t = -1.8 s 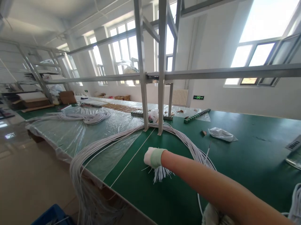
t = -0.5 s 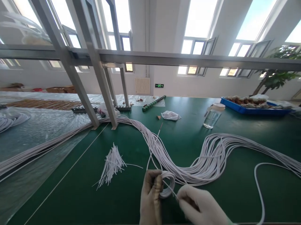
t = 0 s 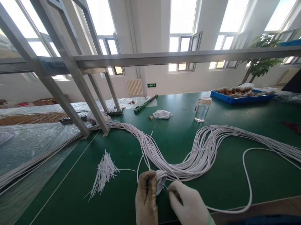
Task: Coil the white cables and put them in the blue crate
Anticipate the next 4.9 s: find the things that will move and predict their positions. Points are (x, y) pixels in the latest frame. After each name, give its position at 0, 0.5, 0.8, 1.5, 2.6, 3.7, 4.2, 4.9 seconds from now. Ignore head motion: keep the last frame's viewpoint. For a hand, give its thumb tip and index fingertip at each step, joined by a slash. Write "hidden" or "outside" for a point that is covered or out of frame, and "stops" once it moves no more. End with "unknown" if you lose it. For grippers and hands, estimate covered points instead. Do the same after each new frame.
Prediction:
coiled white cable: (160, 180) (165, 177) (166, 175) (167, 180) (174, 184) (170, 180) (167, 181) (169, 167)
white twist tie: (166, 187) (166, 179) (166, 177) (168, 183) (172, 177) (169, 176) hidden hidden
left hand: (152, 178)/(154, 174) (158, 175)/(156, 166) (159, 174)/(152, 165) (162, 176)/(162, 173) (174, 190)/(177, 181) (165, 181)/(171, 176) (166, 184)/(176, 184) (170, 183)/(176, 161)
right hand: (171, 190)/(169, 196) (166, 179)/(163, 175) (168, 176)/(165, 172) (174, 186)/(171, 191) (174, 175)/(177, 179) (169, 182)/(171, 180) (172, 187)/(173, 183) (178, 170)/(180, 177)

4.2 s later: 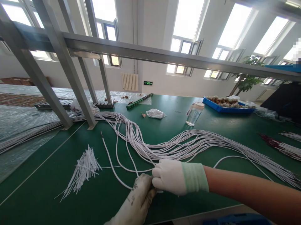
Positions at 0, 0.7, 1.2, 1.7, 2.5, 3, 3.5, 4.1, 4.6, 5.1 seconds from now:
coiled white cable: (153, 183) (156, 169) (163, 170) (162, 173) (165, 173) (162, 169) (167, 170) (166, 170) (165, 172) (161, 166)
left hand: (152, 187)/(161, 186) (156, 185)/(165, 163) (161, 177)/(162, 157) (163, 180)/(161, 161) (161, 184)/(166, 162) (160, 179)/(164, 160) (163, 184)/(172, 164) (164, 176)/(164, 160) (162, 172)/(159, 160) (155, 156)/(154, 146)
right hand: (157, 190)/(158, 186) (165, 172)/(166, 180) (177, 172)/(172, 170) (193, 151)/(194, 156) (171, 175)/(172, 180) (178, 162)/(177, 171) (173, 178)/(173, 181) (177, 164)/(174, 176) (174, 173)/(167, 162) (162, 165)/(161, 166)

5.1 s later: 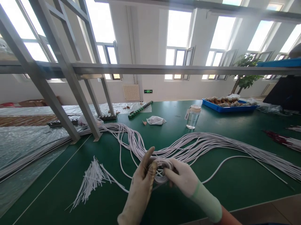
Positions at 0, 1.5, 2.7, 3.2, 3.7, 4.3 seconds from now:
coiled white cable: (161, 171) hidden outside hidden hidden hidden

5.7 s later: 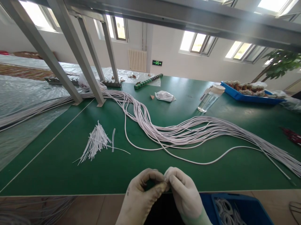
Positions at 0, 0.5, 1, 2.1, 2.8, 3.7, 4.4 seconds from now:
left hand: (167, 184)/(164, 184) (164, 191)/(168, 184) (161, 189)/(167, 195) (156, 185)/(154, 189) (158, 187)/(161, 190) (157, 181)/(158, 180) (150, 181)/(153, 188)
right hand: (169, 177)/(167, 184) (166, 187)/(167, 185) (166, 194)/(167, 190) (163, 186)/(158, 189) (164, 182)/(161, 189) (163, 178)/(159, 184) (162, 182)/(157, 188)

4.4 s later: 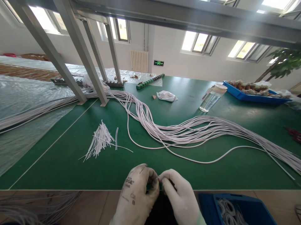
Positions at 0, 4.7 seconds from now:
long white cable: (207, 162) (158, 159)
left hand: (153, 178)/(155, 185) (160, 167)/(157, 180)
right hand: (164, 179)/(159, 185) (164, 159)/(163, 163)

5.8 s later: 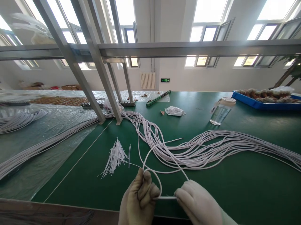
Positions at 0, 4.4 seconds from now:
long white cable: (161, 191) (167, 175)

